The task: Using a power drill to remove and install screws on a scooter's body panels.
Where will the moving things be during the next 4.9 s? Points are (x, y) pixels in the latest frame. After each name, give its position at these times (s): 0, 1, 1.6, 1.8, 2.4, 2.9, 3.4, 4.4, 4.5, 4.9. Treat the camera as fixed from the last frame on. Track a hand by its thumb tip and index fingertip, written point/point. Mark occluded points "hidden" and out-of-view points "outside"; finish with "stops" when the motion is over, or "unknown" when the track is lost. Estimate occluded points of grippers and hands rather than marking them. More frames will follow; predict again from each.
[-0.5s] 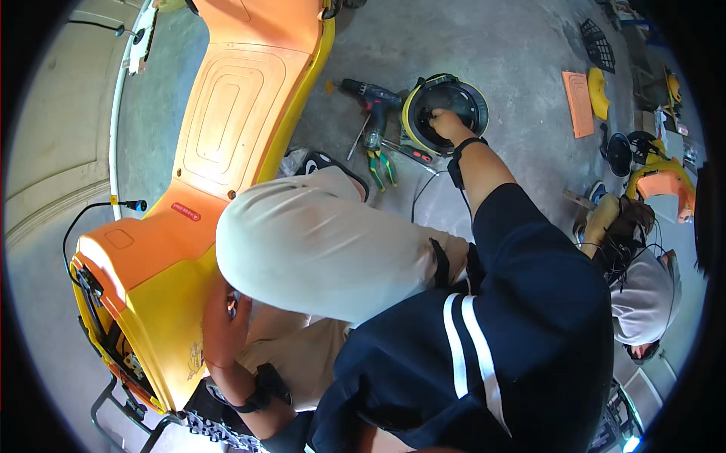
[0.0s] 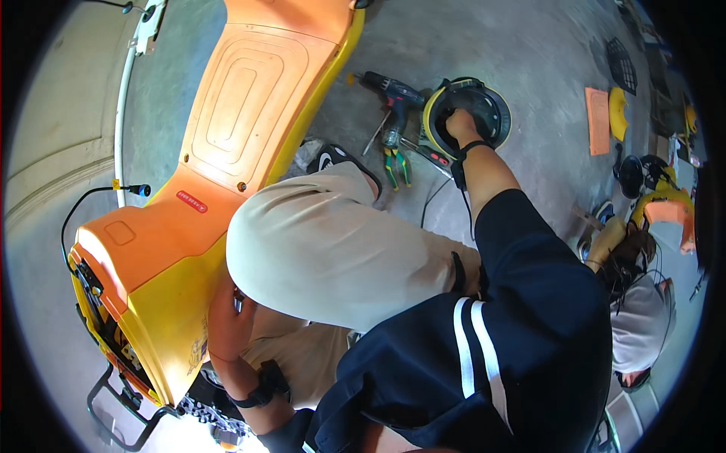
left hand: (252, 292)/(241, 266) (264, 289)/(254, 266) (253, 298)/(240, 273) (257, 297)/(247, 274) (266, 304)/(255, 281) (280, 293)/(274, 273) (264, 324)/(267, 319) (232, 381)/(240, 366) (228, 386)/(234, 370) (224, 382)/(227, 371)
right hand: (450, 116)/(452, 114) (477, 109)/(483, 112) outside (168, 364)/(141, 326) (122, 179)/(133, 165) (121, 207)/(129, 185) (118, 228)/(126, 203) (101, 257)/(111, 245) (103, 273)/(114, 261) unknown

